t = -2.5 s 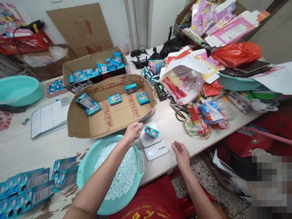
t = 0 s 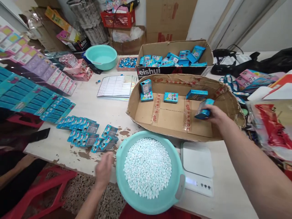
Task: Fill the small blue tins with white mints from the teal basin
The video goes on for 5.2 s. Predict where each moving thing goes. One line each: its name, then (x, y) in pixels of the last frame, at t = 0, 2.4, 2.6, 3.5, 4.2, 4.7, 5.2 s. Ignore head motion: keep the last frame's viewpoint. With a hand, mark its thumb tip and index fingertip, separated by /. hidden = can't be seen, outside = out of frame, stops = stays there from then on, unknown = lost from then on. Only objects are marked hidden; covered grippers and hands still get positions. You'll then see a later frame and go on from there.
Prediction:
small blue tin: (204, 109) hidden hidden (164, 120) (165, 194) (157, 179) (158, 179)
bunch of blue tins: (82, 131) (64, 138) (60, 137) (62, 134) stops
left hand: (112, 155)/(113, 153) (85, 145)/(64, 153) (77, 149)/(63, 154) (144, 159)/(140, 151) (148, 159)/(148, 161) (147, 156)/(147, 158) (156, 157)/(152, 158)
right hand: (204, 105)/(203, 107) (82, 141)/(78, 122) (78, 146)/(79, 128) (157, 122)/(160, 108) (169, 197)/(167, 176) (151, 181)/(156, 174) (154, 182)/(157, 174)

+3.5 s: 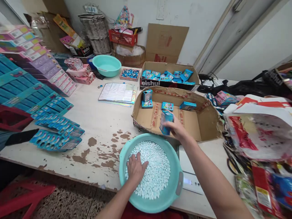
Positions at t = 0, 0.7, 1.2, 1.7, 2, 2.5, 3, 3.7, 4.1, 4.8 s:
small blue tin: (167, 122) (169, 187) (161, 174) (163, 173) (164, 171) (171, 171) (172, 167) (179, 179) (175, 172) (161, 176)
left hand: (145, 161)/(140, 154) (153, 157)/(151, 160) (156, 150)/(155, 153) (164, 150)/(160, 152) (167, 148)/(162, 150) (173, 149)/(169, 154) (175, 146)/(173, 148) (164, 178)/(164, 172) (159, 161)/(154, 161) (160, 148)/(156, 153)
right hand: (162, 123)/(163, 112) (174, 188)/(171, 171) (156, 177)/(161, 170) (160, 177)/(163, 168) (161, 176)/(165, 167) (170, 176)/(171, 166) (170, 171)/(173, 163) (176, 182)/(180, 174) (172, 176)/(177, 169) (160, 179)/(162, 171)

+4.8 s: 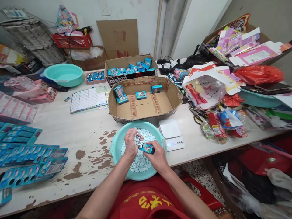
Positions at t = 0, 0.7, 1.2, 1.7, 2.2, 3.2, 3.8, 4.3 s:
small blue tin: (147, 148) (148, 145) (149, 140) (176, 125) stops
small blue tin: (120, 91) (120, 91) (120, 91) (120, 90) (120, 93) (161, 162) (149, 151) (147, 149)
left hand: (137, 127)/(136, 133) (137, 122)/(138, 133) (133, 121)/(136, 131) (125, 93)/(120, 87) (125, 90)/(124, 90) (149, 149)/(145, 145) (145, 135)/(143, 136) (142, 129)/(142, 132)
right hand: (146, 151)/(146, 144) (147, 147)/(148, 141) (149, 143)/(150, 137) (176, 124)/(179, 123) (181, 123)/(187, 119) (164, 156)/(165, 154) (149, 153)/(151, 147) (147, 151)/(148, 145)

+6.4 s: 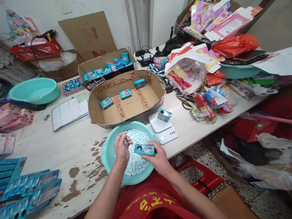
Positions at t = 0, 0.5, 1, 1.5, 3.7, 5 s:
small blue tin: (145, 150) (148, 144) (137, 150) (135, 150) hidden (202, 126)
left hand: (126, 134)/(128, 134) (144, 156)/(142, 154) (119, 137)/(122, 139) (118, 132)/(123, 139) (132, 136)/(131, 139) unknown
right hand: (142, 154)/(145, 146) (144, 147)/(148, 140) (136, 153)/(134, 146) (134, 153)/(134, 146) unknown

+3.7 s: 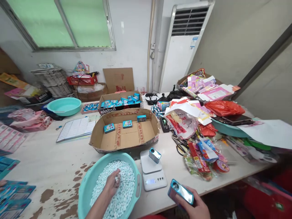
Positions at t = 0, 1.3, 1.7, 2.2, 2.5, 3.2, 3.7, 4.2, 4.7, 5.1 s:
small blue tin: hidden (190, 181) (188, 182) (196, 189) (194, 188) (193, 186) (186, 179) (192, 181) (188, 179) (188, 180)

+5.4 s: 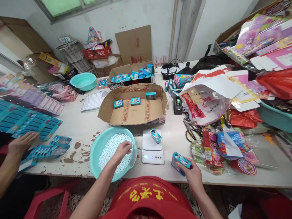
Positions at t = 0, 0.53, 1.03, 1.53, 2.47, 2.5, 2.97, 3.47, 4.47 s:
small blue tin: (156, 136) (156, 136) (155, 137) (112, 128) (77, 141) stops
small blue tin: (181, 164) (183, 172) (180, 168) (159, 148) (150, 134) (150, 134) (150, 134) (150, 134) (116, 151)
left hand: (133, 146)/(132, 146) (149, 132)/(152, 132) (149, 135)/(152, 133) (105, 133)/(105, 134) (114, 155)/(116, 156) (116, 156)/(117, 156) (117, 151)/(116, 154) (120, 143)/(120, 146) (103, 133)/(103, 140)
right hand: (178, 162)/(182, 159) (181, 170)/(185, 167) (177, 166)/(182, 163) (157, 149)/(162, 145) (132, 126)/(133, 125) (132, 126)/(133, 125) (133, 130)/(131, 132) (142, 143)/(143, 138) (114, 153)/(115, 148)

